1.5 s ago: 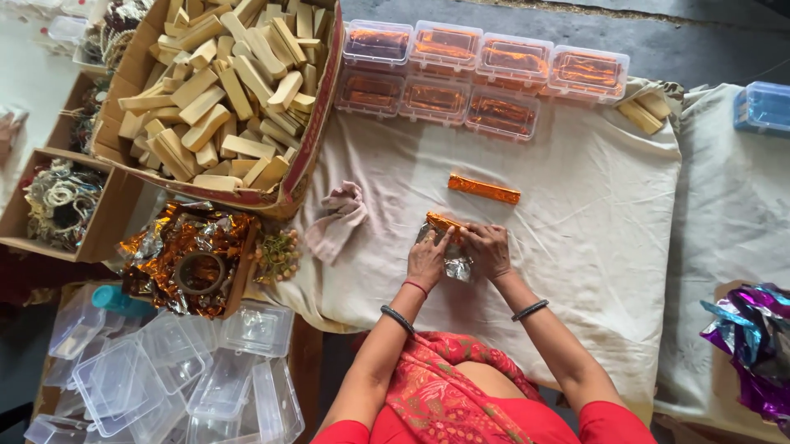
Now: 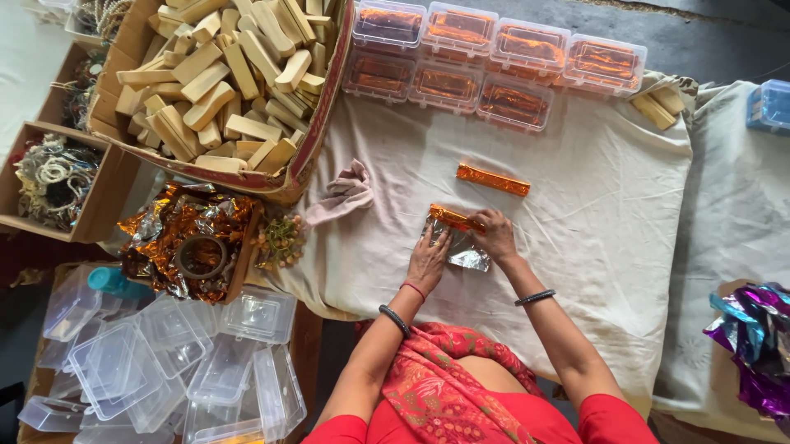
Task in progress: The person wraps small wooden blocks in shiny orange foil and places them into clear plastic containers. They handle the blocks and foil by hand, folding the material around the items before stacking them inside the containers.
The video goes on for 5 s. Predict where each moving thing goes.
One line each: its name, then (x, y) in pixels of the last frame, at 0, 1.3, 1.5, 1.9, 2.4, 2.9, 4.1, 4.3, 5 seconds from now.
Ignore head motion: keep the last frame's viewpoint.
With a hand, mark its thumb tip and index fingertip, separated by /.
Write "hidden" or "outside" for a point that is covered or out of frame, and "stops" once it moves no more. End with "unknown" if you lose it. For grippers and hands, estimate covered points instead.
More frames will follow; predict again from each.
orange foil-wrapped block: (458, 226) (457, 231) (461, 228) (460, 230) (463, 233) (464, 238) (484, 192) (486, 188) (499, 188)
left hand: (440, 254)/(451, 232) (437, 272)/(450, 255) (439, 272)/(451, 256) (440, 273)/(450, 257) (440, 274)/(448, 258) (438, 247)/(436, 235) (441, 273)/(431, 246) (441, 274)/(431, 247) outside
right hand: (464, 233)/(469, 214) (468, 234)/(465, 224) (470, 231)/(470, 220) (469, 238)/(468, 229) (468, 240)/(465, 225) (479, 245)/(473, 233) (490, 202)/(494, 188) (493, 199)/(497, 185) (499, 253)/(506, 237)

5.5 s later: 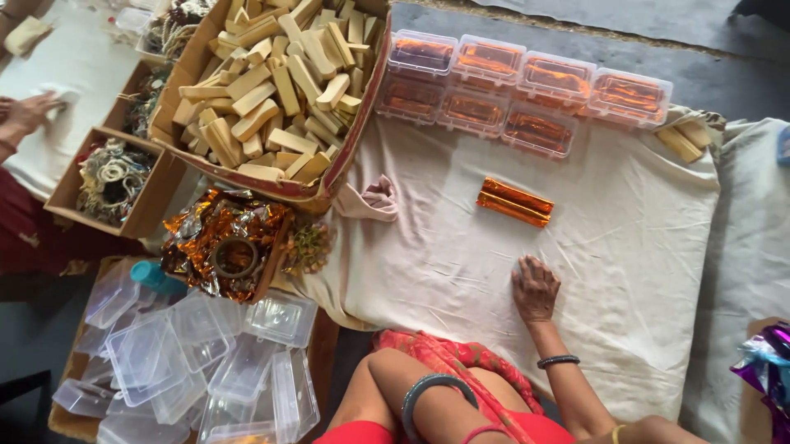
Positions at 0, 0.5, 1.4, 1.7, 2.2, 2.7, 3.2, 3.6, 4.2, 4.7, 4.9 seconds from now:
clear hinged plastic container: (170, 342) (170, 342) (170, 342) (170, 342) (170, 342) (177, 331) (154, 340) (81, 360) (415, 242) (456, 253) (456, 259)
right hand: (514, 274)/(521, 258) (517, 276)/(523, 262) (513, 271)/(519, 258) (518, 272)/(522, 262) (529, 275)/(530, 263) (528, 276)/(529, 264) (527, 277)/(529, 268) (531, 279)/(535, 269) (521, 281)/(528, 268) (518, 271)/(506, 265) (507, 277)/(500, 273)

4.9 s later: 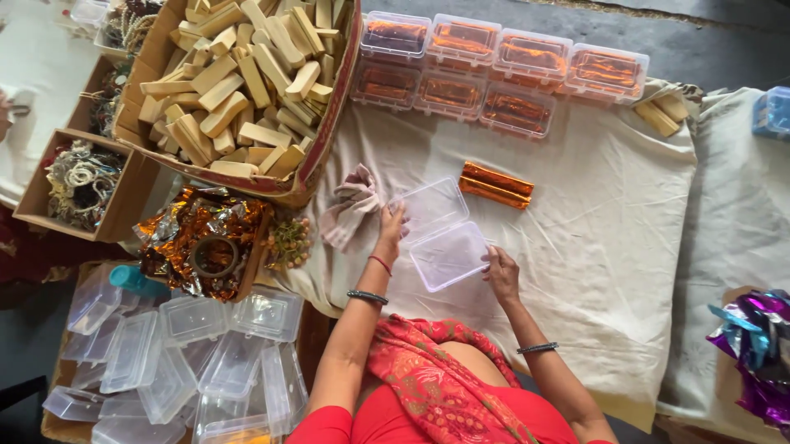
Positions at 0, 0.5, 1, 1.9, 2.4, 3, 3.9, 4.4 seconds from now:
clear hinged plastic container: (438, 233) (441, 223) (438, 221) (444, 215) stops
pale pink cloth rag: (351, 206) (351, 206) (352, 205) (433, 214) (455, 236) (470, 239) (457, 193) (462, 180)
left hand: (402, 203)/(404, 205) (436, 277)/(422, 236) (436, 277)/(425, 235) (433, 269)/(422, 227) (435, 268)/(428, 216) stops
right hand: (490, 247)/(483, 244) (484, 239)/(491, 230) (365, 206)/(374, 158) (456, 219)/(450, 206) (450, 240)/(460, 225) (465, 247)/(470, 241) (448, 207)/(454, 192) (461, 186)/(461, 176)

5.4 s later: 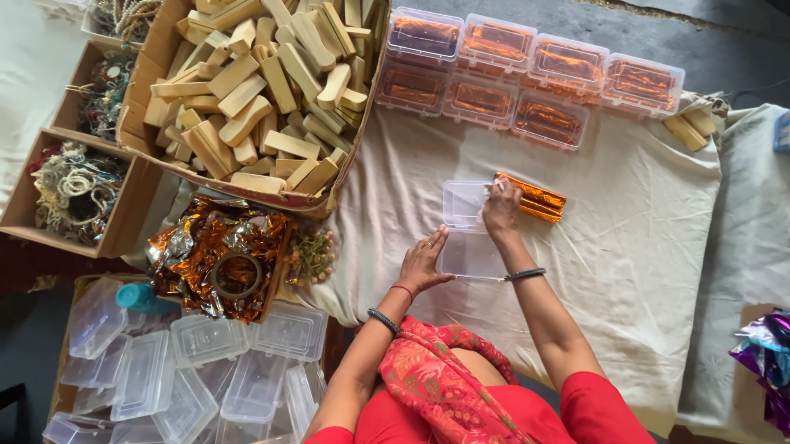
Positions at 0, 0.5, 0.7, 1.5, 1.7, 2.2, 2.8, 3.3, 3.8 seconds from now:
pale pink cloth rag: (496, 191) (482, 236) (495, 251) (490, 251) (480, 249) (496, 244) (458, 251) (494, 243) (485, 242)
right hand: (490, 198)/(488, 187) (479, 242)/(474, 231) (496, 254)/(495, 240) (480, 263)/(472, 251) (470, 249)/(468, 245) (480, 259)/(493, 243) (453, 262)/(447, 249) (491, 251)/(488, 242) (479, 254)/(478, 241)

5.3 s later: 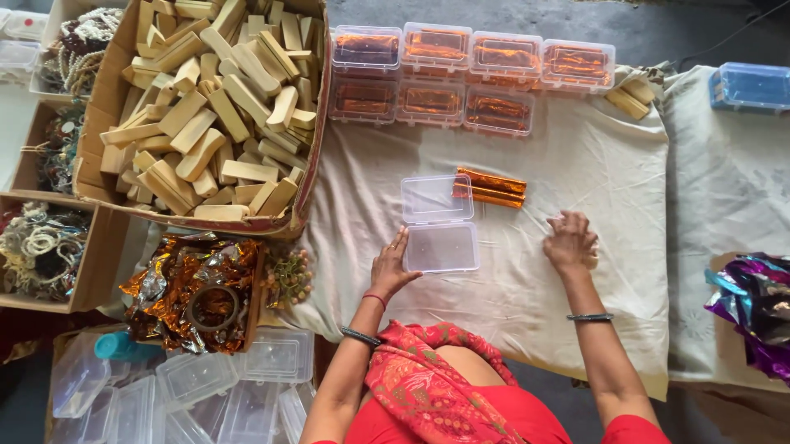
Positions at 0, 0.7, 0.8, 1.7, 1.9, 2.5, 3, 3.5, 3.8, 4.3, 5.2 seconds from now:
orange foil-wrapped block: (488, 196) (484, 194) (485, 194) (441, 249) (438, 238) stops
orange foil-wrapped block: (491, 180) (491, 180) (491, 180) (491, 180) (491, 180) (491, 180) (491, 180) (484, 181) (486, 188) (482, 236) (440, 253)
left hand: (420, 277)/(406, 228) (420, 278)/(405, 227) (419, 277)/(404, 227) (418, 277)/(403, 227) (419, 278)/(403, 228) (424, 278)/(415, 243) stops
right hand: (545, 237)/(542, 221) (488, 203)/(489, 192) (487, 204)/(490, 192) (445, 259)/(440, 242) (441, 250)/(435, 237) (459, 246)/(457, 232) (465, 241)/(463, 232) (491, 189)/(492, 171) (492, 201)/(495, 188) (484, 244)/(477, 239) (461, 258)/(456, 243)

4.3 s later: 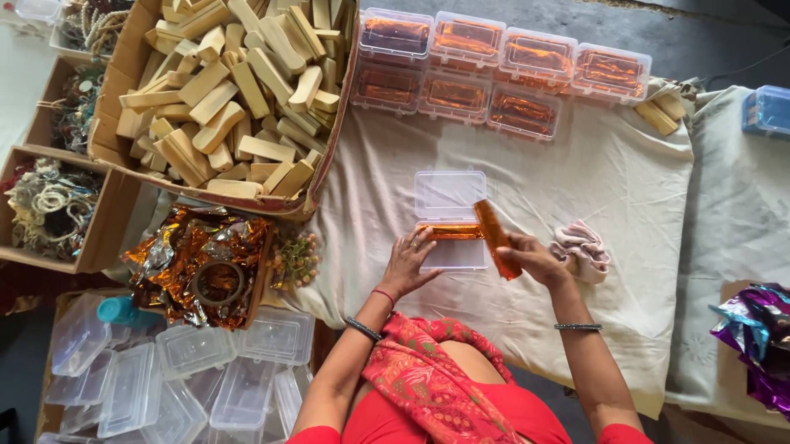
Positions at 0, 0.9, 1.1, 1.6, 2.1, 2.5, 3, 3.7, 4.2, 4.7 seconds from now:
orange foil-wrapped block: (497, 239) (453, 252) stops
left hand: (439, 269)/(432, 241) (431, 262)/(429, 245) (426, 257)/(424, 248) (423, 252)/(423, 246) (436, 268)/(427, 253) (436, 270)/(427, 246) (438, 261)/(429, 232) (428, 258)/(419, 235) (420, 249)/(423, 224) (421, 245)/(418, 225)
right hand: (500, 248)/(493, 242) (474, 259)/(471, 244) (479, 257)/(479, 246) (475, 249)/(481, 247) (479, 256)/(479, 251) (479, 254)/(479, 247) (480, 247)/(477, 228) (473, 260)/(478, 243) (481, 249)/(479, 228) (481, 243)/(481, 227)

